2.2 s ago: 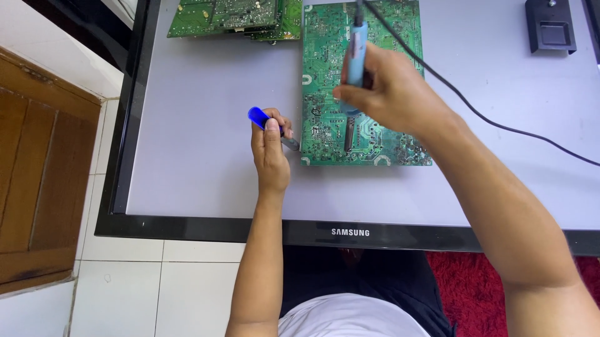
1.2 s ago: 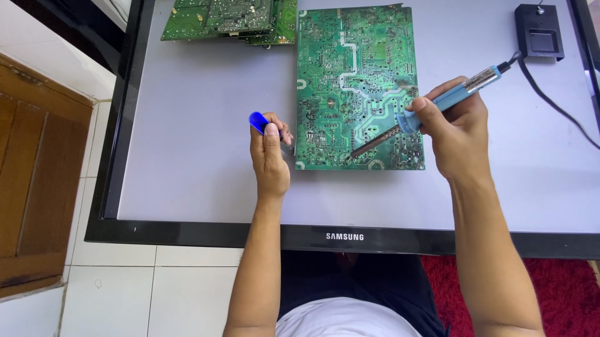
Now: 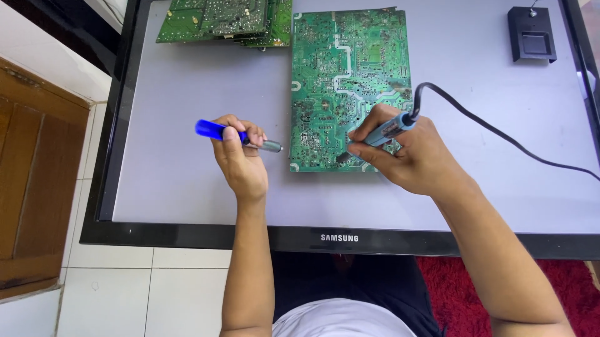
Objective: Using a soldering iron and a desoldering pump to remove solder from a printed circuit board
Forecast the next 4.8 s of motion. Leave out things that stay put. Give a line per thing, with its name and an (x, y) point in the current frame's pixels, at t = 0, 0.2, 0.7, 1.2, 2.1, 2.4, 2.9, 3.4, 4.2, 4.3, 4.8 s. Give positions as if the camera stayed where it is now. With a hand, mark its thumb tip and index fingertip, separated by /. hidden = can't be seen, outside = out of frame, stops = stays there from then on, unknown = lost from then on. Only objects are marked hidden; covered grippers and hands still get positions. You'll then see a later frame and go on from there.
light blue soldering iron: (373, 139) (376, 130) (419, 145) (462, 144) (397, 137) (388, 122) (392, 120) (408, 127) (413, 133) stops
blue and silver desoldering pump: (242, 138) (260, 136) (303, 141) (322, 140) (262, 132) (262, 130) (260, 133) (258, 133) stops
left hand: (226, 128)/(239, 128) (244, 127)/(258, 128) (292, 130)/(305, 133) (328, 143)/(337, 137) (250, 120)/(271, 129) (262, 123)/(274, 124) (257, 126)/(268, 129) (254, 128)/(266, 130) (252, 128)/(263, 130) (252, 128)/(263, 131) (247, 127)/(260, 129)
right hand: (350, 148)/(356, 140) (354, 139)/(362, 131) (403, 138)/(416, 139) (454, 129)/(467, 132) (379, 144)/(389, 138) (377, 131)/(377, 126) (376, 123)/(387, 113) (406, 121)/(430, 111) (412, 126)/(435, 119) stops

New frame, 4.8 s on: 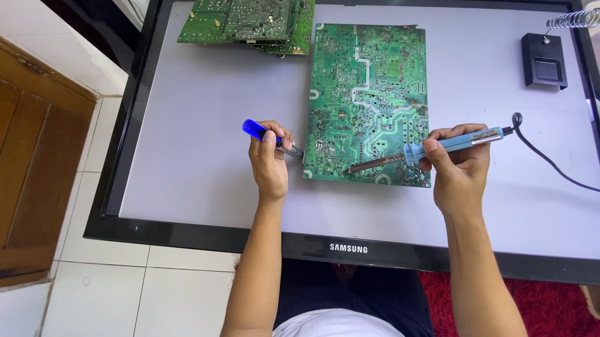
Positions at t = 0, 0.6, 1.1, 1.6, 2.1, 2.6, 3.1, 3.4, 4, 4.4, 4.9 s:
light blue soldering iron: (429, 150) (421, 130) (431, 122) (440, 119) (443, 143) (430, 141) (426, 143) (428, 145) (431, 146) stops
blue and silver desoldering pump: (274, 139) (252, 156) (253, 122) (290, 133) (288, 145) (287, 142) (272, 133) (282, 135) (293, 145) (295, 147) (279, 147)
large green circuit board: (368, 102) (369, 102) (368, 87) (373, 92) (373, 103) stops
left hand: (268, 131)/(280, 134) (230, 145)/(247, 146) (192, 92)/(235, 112) (293, 92)/(311, 102) (292, 106)/(309, 117) (288, 102)/(307, 111) (213, 100)/(271, 118) (229, 108)/(278, 136) (246, 129)/(294, 153) (249, 136)/(298, 157) (225, 134)/(264, 153)
right hand: (431, 137)/(453, 135) (420, 115)/(439, 114) (434, 106)/(447, 109) (450, 103)/(459, 108) (451, 125)/(462, 128) (435, 124)/(449, 125) (430, 127)/(445, 128) (435, 127)/(450, 129) (436, 130)/(454, 131) (427, 140)/(450, 138) (429, 138)/(449, 137)

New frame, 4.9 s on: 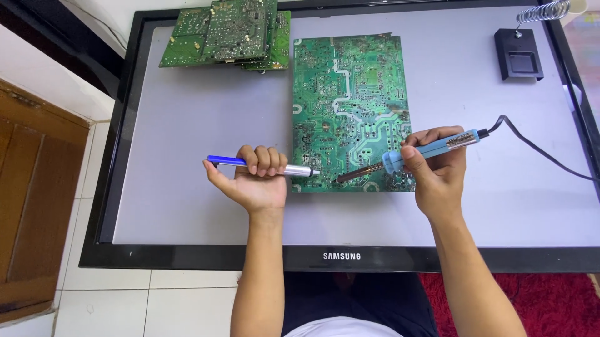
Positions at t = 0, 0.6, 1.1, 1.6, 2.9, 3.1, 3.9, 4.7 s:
light blue soldering iron: (409, 156) (391, 151) (395, 151) (387, 150) (375, 158) (376, 159) (388, 163) (401, 153)
blue and silver desoldering pump: (263, 166) (264, 156) (266, 157) (266, 159) (273, 165) (274, 166) (289, 168) (296, 166)
left hand: (208, 159)/(249, 173) (238, 145)/(252, 151) (241, 147)/(249, 151) (246, 148)/(257, 152) (256, 154)/(269, 159) (258, 154)/(271, 158) (275, 157)/(289, 162) (283, 158)/(296, 162)
right hand: (407, 145)/(426, 142) (377, 144)/(402, 137) (383, 142)/(408, 137) (375, 142)/(402, 136) (359, 151)/(381, 147) (360, 152)/(382, 148) (374, 155)/(399, 150) (388, 142)/(415, 139)

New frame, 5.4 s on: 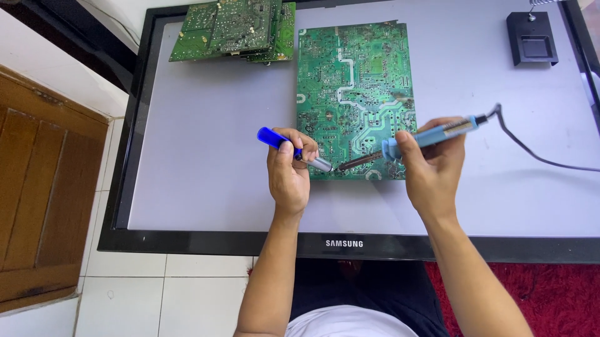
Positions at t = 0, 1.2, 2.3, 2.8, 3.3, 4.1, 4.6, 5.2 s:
light blue soldering iron: (410, 143) (425, 139) (414, 141) (415, 143) (405, 156) (376, 129) (373, 112) (394, 122)
blue and silver desoldering pump: (297, 153) (263, 144) (267, 141) (266, 141) (264, 140) (237, 136) (250, 144) (259, 145)
left hand: (286, 143)/(299, 147) (223, 138)/(266, 152) (259, 134)/(268, 136) (259, 134)/(270, 136) (258, 134)/(268, 136) (215, 130)/(226, 131) (231, 137)/(241, 138) (237, 135)/(246, 136)
right hand: (402, 130)/(424, 130) (420, 128)/(443, 126) (408, 131)/(431, 126) (410, 133)/(432, 128) (395, 158)/(413, 147) (358, 131)/(374, 129) (356, 117)/(370, 108) (374, 121)/(392, 112)

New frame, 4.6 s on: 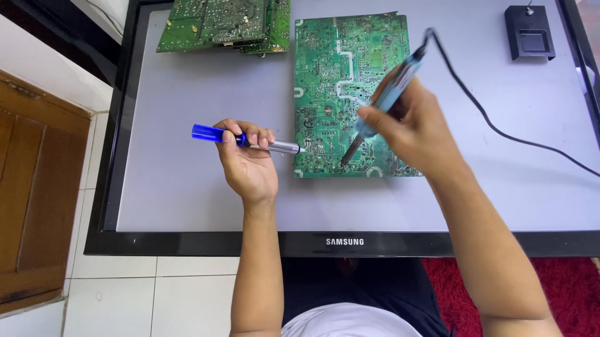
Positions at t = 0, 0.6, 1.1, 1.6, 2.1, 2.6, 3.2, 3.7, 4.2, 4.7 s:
light blue soldering iron: (379, 108) (400, 118) (394, 128) (417, 122) (413, 119) (417, 124) (414, 127) (359, 138) (413, 127) (424, 138)
blue and silver desoldering pump: (248, 141) (258, 143) (255, 140) (269, 137) (267, 141) (265, 141) (267, 139) (267, 141) (264, 140) (244, 142)
left hand: (228, 134)/(238, 135) (235, 132)/(243, 132) (249, 131)/(257, 129) (268, 130)/(281, 135) (266, 135)/(279, 138) (258, 136)/(273, 140) (269, 134)/(280, 133) (266, 135)/(276, 136) (262, 135)/(273, 135) (228, 132)/(238, 131)
right hand: (361, 113)/(375, 104) (380, 117)/(398, 108) (374, 129)/(390, 118) (417, 112)/(422, 112) (411, 111)/(419, 108) (416, 119)/(424, 112) (411, 127)/(420, 117) (348, 155)/(350, 145) (404, 127)/(417, 117) (421, 128)/(432, 128)

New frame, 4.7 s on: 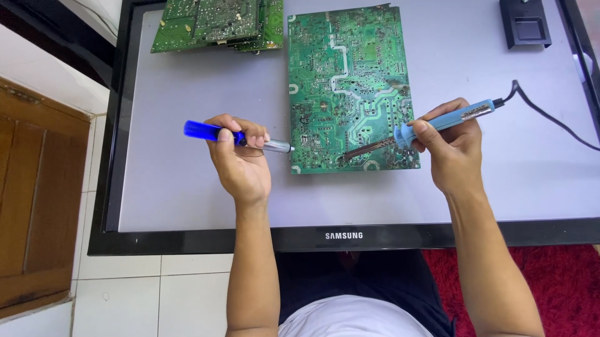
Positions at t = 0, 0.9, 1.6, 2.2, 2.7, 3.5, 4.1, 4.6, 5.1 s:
light blue soldering iron: (420, 129) (392, 137) (409, 118) (414, 121) (413, 116) (465, 121) (427, 122) stops
blue and silver desoldering pump: (240, 139) (263, 145) (275, 147) (299, 142) (298, 154) (326, 142) (244, 137) (264, 129) (266, 127)
left hand: (224, 129)/(234, 128) (236, 137)/(241, 139) (261, 139)/(272, 140) (296, 135)/(300, 126) (295, 147)/(305, 139) (331, 150)/(342, 131) (209, 138)/(244, 136) (259, 120)/(277, 122) (267, 121)/(280, 117)
right hand: (416, 119)/(428, 119) (379, 140)/(390, 134) (397, 117)/(414, 112) (401, 121)/(412, 114) (402, 113)/(413, 108) (462, 112)/(479, 111) (420, 115)/(435, 114) stops

